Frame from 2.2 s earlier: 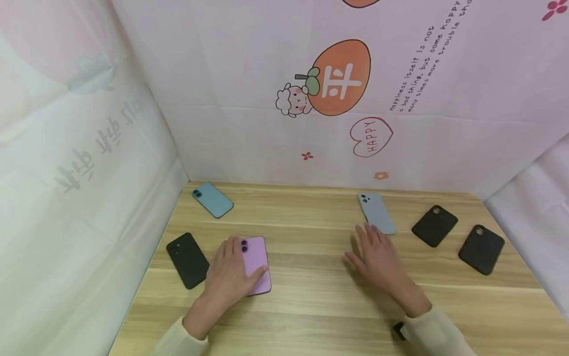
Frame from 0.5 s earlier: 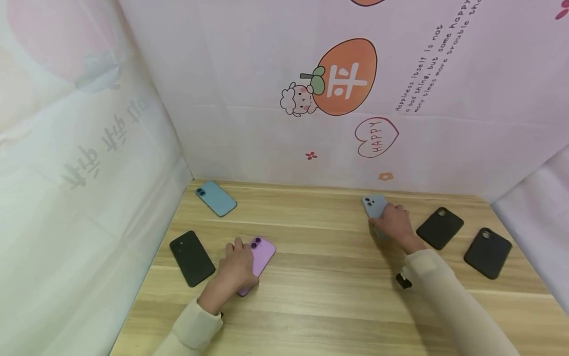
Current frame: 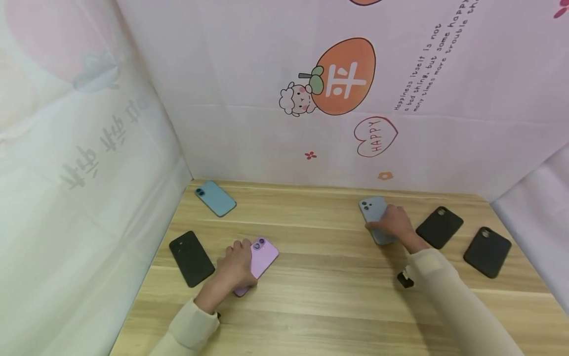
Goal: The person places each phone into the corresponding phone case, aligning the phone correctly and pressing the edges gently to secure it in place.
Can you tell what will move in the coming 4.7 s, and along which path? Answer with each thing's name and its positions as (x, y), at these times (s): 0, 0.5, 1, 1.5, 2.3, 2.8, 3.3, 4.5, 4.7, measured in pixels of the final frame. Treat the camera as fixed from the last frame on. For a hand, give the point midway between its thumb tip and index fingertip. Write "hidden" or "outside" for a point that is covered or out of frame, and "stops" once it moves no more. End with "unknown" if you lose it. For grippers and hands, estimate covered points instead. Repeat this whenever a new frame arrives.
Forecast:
pink phone: (256, 266) (254, 265) (251, 262) (255, 256) (275, 254) (281, 254) (284, 256) (287, 262) (287, 261)
light blue phone case: (378, 220) (377, 221) (375, 220) (369, 217) (343, 215) (324, 224) (307, 232) (287, 247) (287, 247)
left hand: (257, 266) (258, 261) (257, 253) (262, 245) (281, 240) (284, 232) (279, 226) (282, 229) (283, 231)
right hand: (384, 220) (385, 217) (382, 222) (376, 219) (347, 213) (329, 222) (312, 231) (291, 244) (291, 244)

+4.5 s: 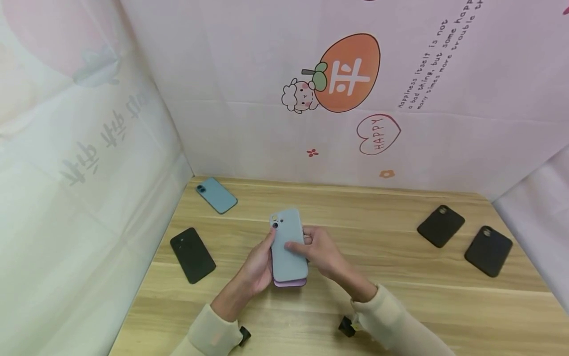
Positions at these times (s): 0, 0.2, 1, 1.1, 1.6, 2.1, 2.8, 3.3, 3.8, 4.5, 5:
light blue phone case: (289, 244) (289, 245) (285, 248) (286, 249) (299, 264) (302, 269) (301, 268) (299, 265) (299, 268) (301, 266) (294, 254)
left hand: (284, 227) (285, 228) (284, 231) (285, 232) (301, 243) (307, 247) (305, 246) (302, 245) (303, 248) (301, 249) (292, 239)
right hand: (293, 241) (292, 242) (310, 233) (314, 228) (309, 220) (303, 229) (303, 230) (311, 231) (313, 234) (314, 232) (310, 238)

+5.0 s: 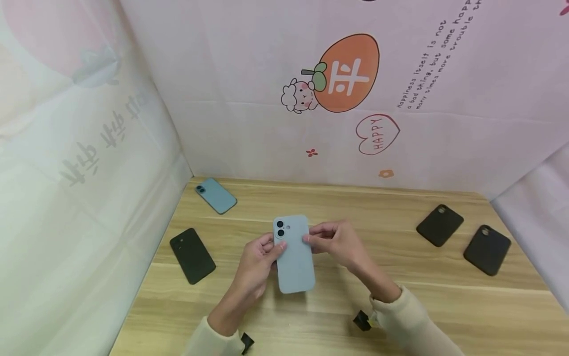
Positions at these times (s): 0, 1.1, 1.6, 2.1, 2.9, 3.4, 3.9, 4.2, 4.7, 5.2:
light blue phone case: (294, 254) (300, 265) (302, 268) (299, 254) (295, 251) (298, 250) (291, 244) stops
left hand: (292, 239) (291, 243) (295, 251) (288, 240) (284, 237) (285, 236) (278, 232) stops
right hand: (310, 238) (316, 262) (313, 258) (320, 241) (325, 240) (328, 238) (321, 250) (319, 256) stops

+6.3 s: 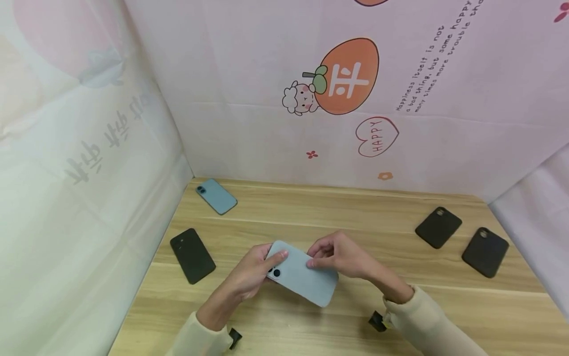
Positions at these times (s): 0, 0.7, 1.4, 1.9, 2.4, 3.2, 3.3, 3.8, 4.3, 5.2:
light blue phone case: (301, 273) (300, 270) (297, 273) (297, 282) stops
left hand: (296, 253) (295, 249) (292, 261) (294, 272) (295, 273) (292, 273) (292, 272) (290, 272) (288, 267) (210, 232)
right hand: (313, 264) (316, 266) (314, 279) (314, 287) (314, 290) (314, 285) (315, 285) (315, 286) (316, 281) (435, 234)

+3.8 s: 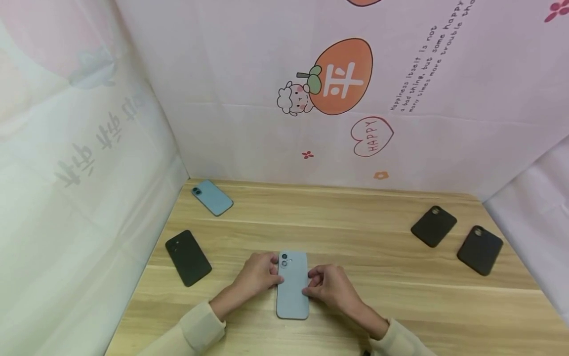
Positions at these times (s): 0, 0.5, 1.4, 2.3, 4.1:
left hand: (287, 272) (285, 268) (205, 234) (192, 257) (202, 242)
right hand: (311, 286) (312, 281) (430, 233) (441, 228) unknown

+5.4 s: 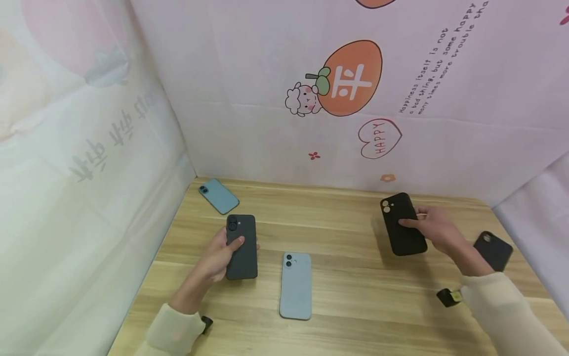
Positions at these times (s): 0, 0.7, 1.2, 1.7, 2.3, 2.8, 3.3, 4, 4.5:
black phone: (241, 247) (277, 250) (289, 251) (296, 254) (302, 259) hidden hidden hidden hidden
black phone case: (404, 224) (364, 228) (348, 233) (323, 238) (304, 246) (302, 249) (301, 252) (313, 266) (314, 269)
left hand: (248, 230) (282, 232) (294, 232) (302, 230) (307, 231) (307, 231) (308, 235) (324, 251) (325, 253)
right hand: (407, 219) (368, 225) (351, 230) (327, 233) (311, 239) (311, 244) (324, 228) (315, 228) (315, 230)

